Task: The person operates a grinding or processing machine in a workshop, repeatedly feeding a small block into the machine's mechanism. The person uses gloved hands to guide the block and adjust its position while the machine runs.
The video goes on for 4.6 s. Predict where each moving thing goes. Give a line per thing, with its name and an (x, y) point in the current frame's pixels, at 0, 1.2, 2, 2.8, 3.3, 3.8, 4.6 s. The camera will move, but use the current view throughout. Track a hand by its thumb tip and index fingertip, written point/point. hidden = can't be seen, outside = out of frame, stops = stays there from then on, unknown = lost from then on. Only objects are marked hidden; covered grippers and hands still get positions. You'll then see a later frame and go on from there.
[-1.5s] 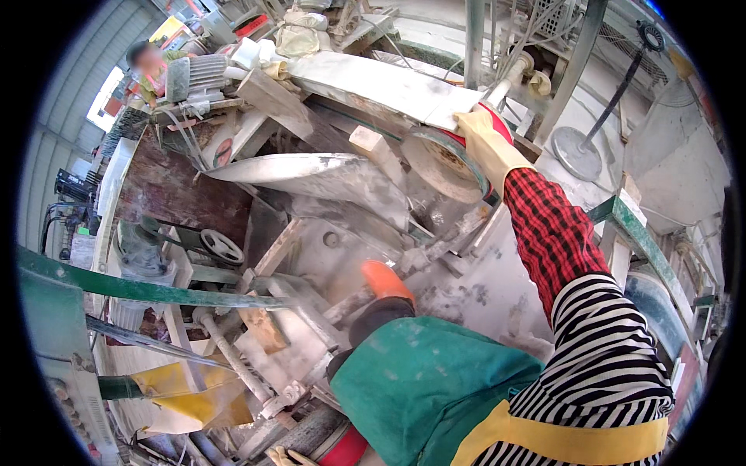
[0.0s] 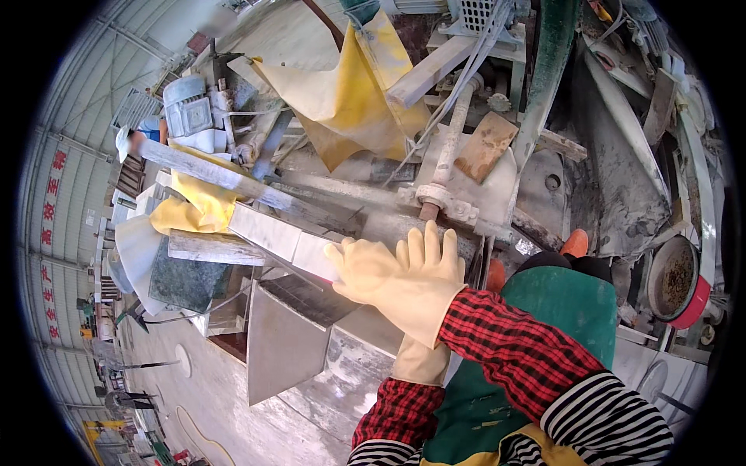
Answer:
small white stone tile: (319, 256) (702, 288) (701, 282) hidden hidden hidden hidden
left hand: (460, 260)/(449, 232) (396, 230)/(387, 213) (421, 240)/(406, 223) (441, 250)/(428, 227) (450, 243)/(439, 218) (452, 255)/(444, 229) (459, 260)/(452, 233)
right hand: (354, 276)/(347, 251) (691, 286)/(697, 289) (691, 277)/(690, 285) (546, 213)/(540, 202) (547, 207)/(542, 192) (534, 220)/(528, 204) (528, 219)/(523, 203)

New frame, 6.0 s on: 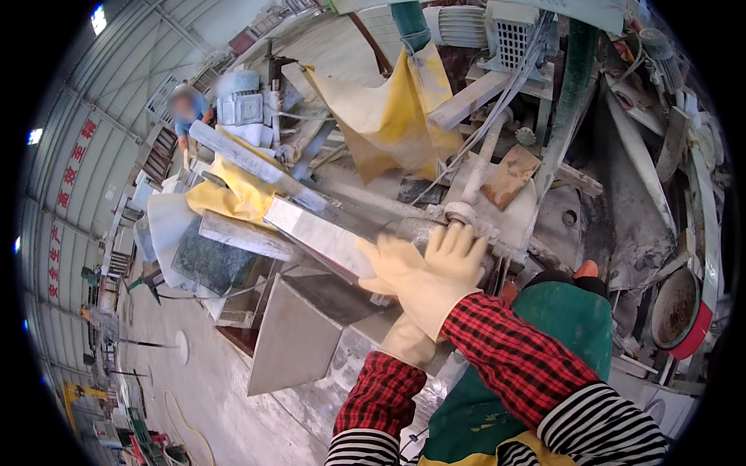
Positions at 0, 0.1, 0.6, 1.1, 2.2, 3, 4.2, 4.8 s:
small white stone tile: (364, 259) (362, 262) (386, 246) (695, 268) hidden hidden hidden hidden
left hand: (481, 268)/(485, 240) (478, 272)/(482, 242) (470, 287)/(470, 257) (467, 272)/(474, 250) (407, 235)/(397, 221) (435, 249)/(427, 226) (455, 259)/(448, 234) (465, 265)/(459, 239)
right hand: (367, 279)/(365, 242) (370, 286)/(369, 250) (397, 254)/(403, 220) (657, 256)/(662, 250) (684, 266)/(686, 260) (555, 240)/(556, 226) (547, 244)/(546, 233) (543, 245)/(544, 234)

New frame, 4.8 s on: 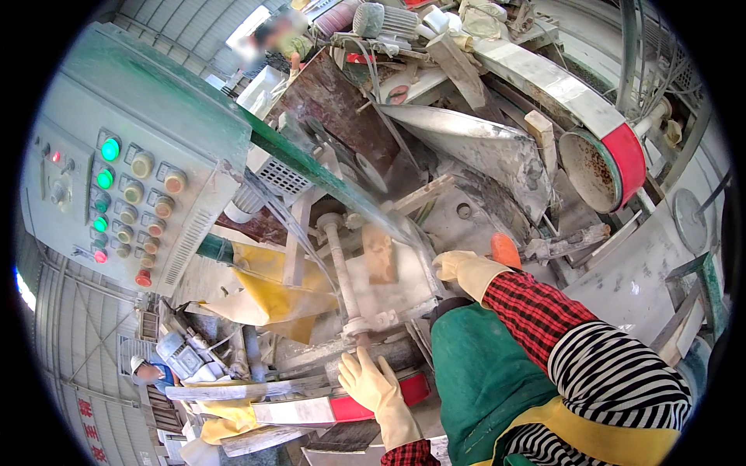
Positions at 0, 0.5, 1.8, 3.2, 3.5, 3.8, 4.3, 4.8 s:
left hand: (381, 360)/(359, 350) (389, 358)/(368, 347) (413, 357)/(398, 343) (382, 368)/(363, 355) (386, 367)/(368, 355) (390, 366)/(373, 355) (396, 364)/(380, 354) (412, 369)/(401, 358)
right hand: (439, 275)/(436, 265) (440, 276)/(437, 267) (442, 275)/(437, 264) (441, 276)/(437, 268) (440, 277)/(437, 268) (440, 277)/(436, 267) (437, 276)/(431, 265) (351, 393)/(336, 366)

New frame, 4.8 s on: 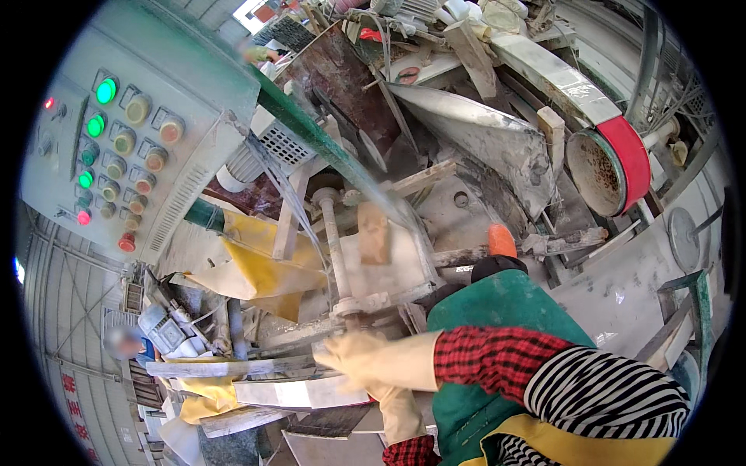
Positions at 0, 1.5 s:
small white stone tile: (350, 389) (592, 132)
left hand: (405, 354)/(394, 341) (354, 362)/(335, 346)
right hand: (340, 375)/(326, 345) (595, 133)/(600, 126)

